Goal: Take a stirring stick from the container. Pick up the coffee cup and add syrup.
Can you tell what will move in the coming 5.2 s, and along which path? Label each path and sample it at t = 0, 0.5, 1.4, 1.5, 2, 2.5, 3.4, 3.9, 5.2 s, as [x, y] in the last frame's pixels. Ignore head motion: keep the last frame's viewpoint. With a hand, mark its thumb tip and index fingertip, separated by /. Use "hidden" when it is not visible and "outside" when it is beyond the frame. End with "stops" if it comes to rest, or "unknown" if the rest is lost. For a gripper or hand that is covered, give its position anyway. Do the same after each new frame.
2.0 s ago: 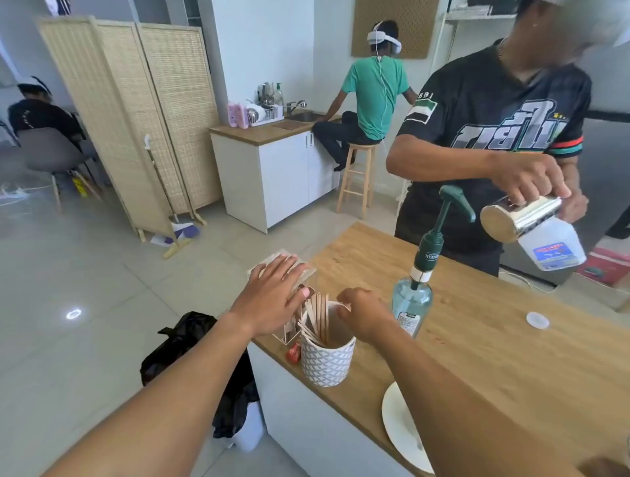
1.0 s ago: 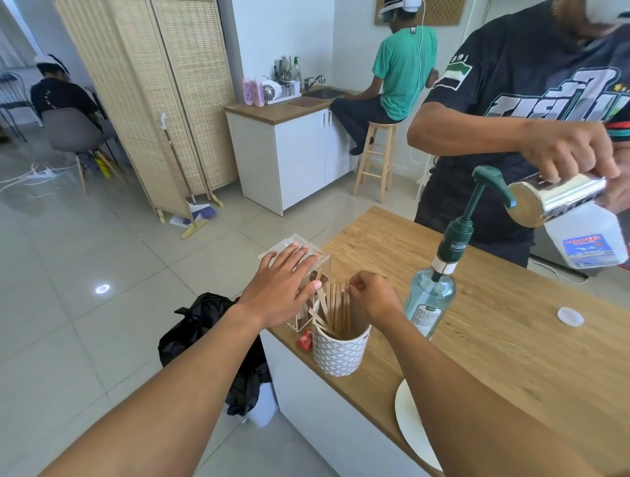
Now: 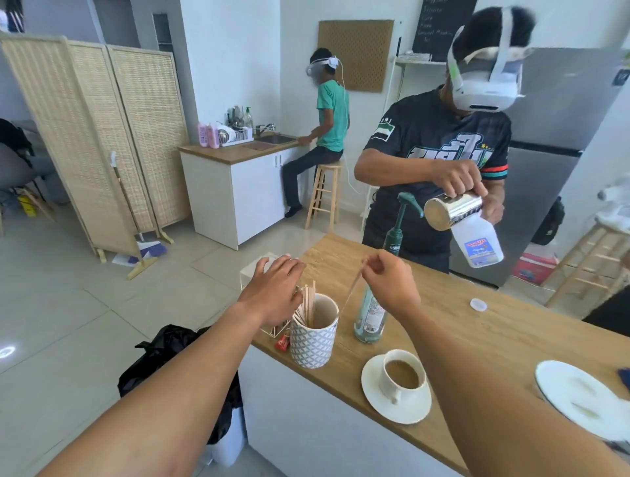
wooden stirring stick: [352, 289] [438, 380] [470, 410] [466, 402] [449, 387] [442, 392] stops
white coffee cup: [403, 377] [403, 377] [403, 377] [403, 377] [403, 377] [403, 377] [403, 377] [404, 378] [408, 360]
left hand: [302, 287]/[305, 260] [359, 321]/[368, 291] [375, 375]/[389, 347] [372, 376]/[386, 349] [370, 370]/[378, 352] [368, 372]/[376, 358] [370, 357]/[378, 340] [389, 396]/[394, 355] [399, 381]/[400, 344]
right hand: [365, 266]/[363, 264] [446, 312]/[444, 310] [467, 372]/[465, 365] [462, 370]/[459, 364] [447, 379]/[441, 370] [436, 378]/[432, 373] [446, 368]/[440, 365] [427, 400]/[438, 379] [403, 381]/[415, 352]

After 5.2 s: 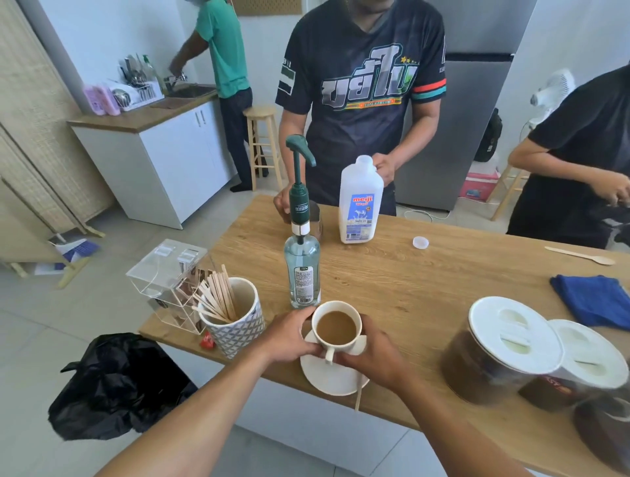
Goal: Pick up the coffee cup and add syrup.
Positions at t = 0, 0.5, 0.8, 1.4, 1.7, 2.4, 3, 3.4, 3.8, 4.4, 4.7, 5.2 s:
white coffee cup: [337, 329] [330, 279] [325, 247] [323, 212] [319, 211] [309, 213] [304, 212] [307, 209] [308, 215] [315, 220] [322, 229] [334, 260]
left hand: [329, 355]/[328, 312] [315, 308]/[321, 266] [308, 276]/[315, 237] [288, 121]/[282, 126] [319, 122]/[309, 148] [307, 144]/[314, 162] [304, 144]/[312, 168] [306, 149]/[313, 172] [306, 146]/[314, 170] [262, 136]/[273, 148] [279, 233]/[291, 214] [322, 291]/[328, 248]
right hand: [330, 357]/[345, 318] [321, 309]/[335, 263] [315, 278]/[333, 231] [310, 238]/[330, 192] [307, 237]/[328, 191] [297, 239]/[317, 195] [291, 237]/[312, 191] [295, 235]/[316, 189] [295, 242]/[317, 193] [301, 247]/[323, 197] [309, 259]/[329, 209] [322, 292]/[340, 241]

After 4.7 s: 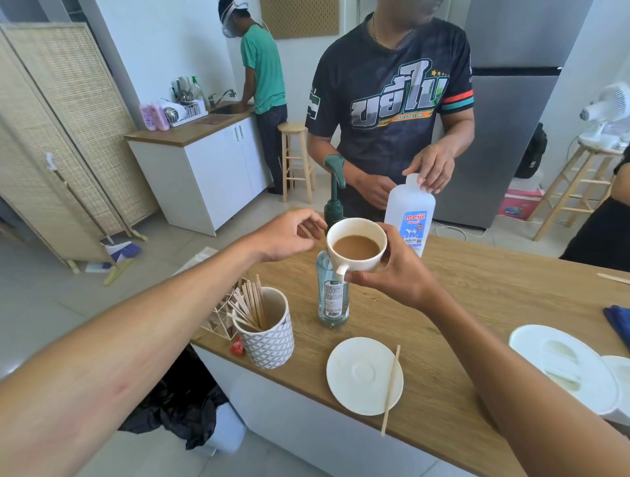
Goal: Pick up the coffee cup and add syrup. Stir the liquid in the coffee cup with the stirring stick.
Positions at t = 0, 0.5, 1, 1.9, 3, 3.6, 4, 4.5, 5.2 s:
wooden stirring stick: [391, 390] [391, 390] [391, 390] [391, 390] [391, 390] [391, 390] [388, 384] [408, 375] [400, 325]
white coffee cup: [356, 247] [367, 278] [369, 309] [368, 359] stops
left hand: [313, 248]/[326, 230] [354, 309]/[361, 265] [363, 337]/[365, 297] [365, 385]/[362, 338] [337, 364]/[340, 324] [331, 347]/[332, 333] [328, 347]/[331, 335] stops
right hand: [343, 276]/[364, 228] [355, 309]/[374, 259] [362, 344]/[372, 292] [364, 391]/[368, 349] [395, 372]/[393, 342] [407, 351]/[404, 359] [398, 346]/[401, 361] [413, 335]/[414, 344] [415, 307]/[417, 308]

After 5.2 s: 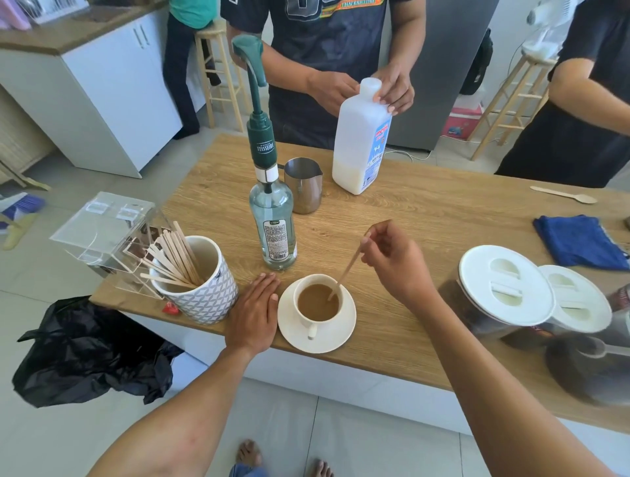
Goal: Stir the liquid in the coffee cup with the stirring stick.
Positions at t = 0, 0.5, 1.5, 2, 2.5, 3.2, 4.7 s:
wooden stirring stick: [348, 269] [339, 274] [324, 291] [330, 281] [335, 279] [318, 288] [345, 299]
right hand: [365, 240]/[368, 241] [354, 260]/[354, 260] [354, 277]/[344, 286] [363, 273]/[352, 280] [367, 270]/[357, 277] [355, 279]/[345, 287] [370, 283]/[359, 291]

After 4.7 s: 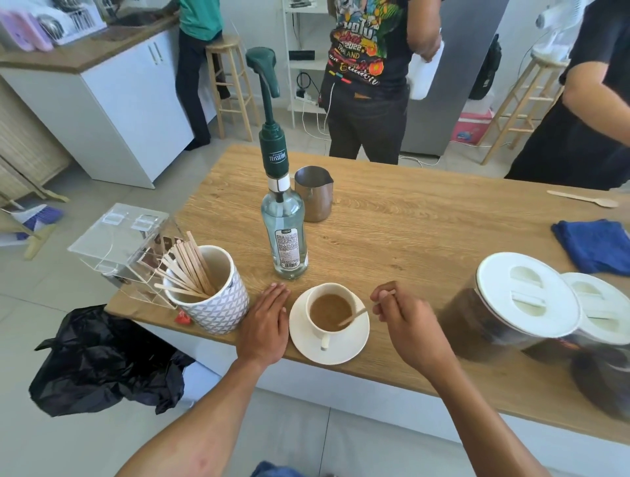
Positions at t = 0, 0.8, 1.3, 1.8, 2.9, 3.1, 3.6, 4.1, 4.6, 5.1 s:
wooden stirring stick: [362, 311] [361, 307] [361, 308] [355, 306] [353, 292] [357, 309] [357, 293] [360, 295] [357, 295] [356, 299]
right hand: [384, 292]/[373, 300] [381, 289]/[369, 297] [379, 289]/[368, 298] [374, 289]/[363, 298] [369, 286]/[359, 289] [372, 292]/[363, 303] [374, 284]/[364, 291] [380, 282]/[369, 290] stops

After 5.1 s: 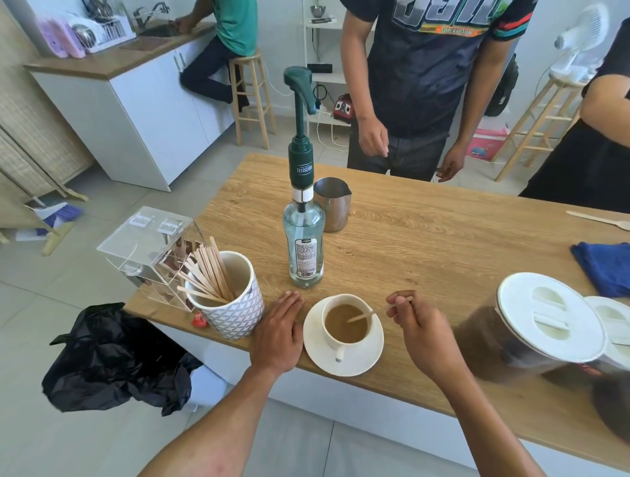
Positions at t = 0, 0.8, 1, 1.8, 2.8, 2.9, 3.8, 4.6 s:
right hand: [402, 300]/[388, 306] [401, 301]/[388, 308] [400, 302]/[387, 310] [387, 307]/[380, 310] [397, 303]/[386, 310] [397, 302]/[385, 309] [396, 303]/[388, 311] [395, 297]/[386, 302]

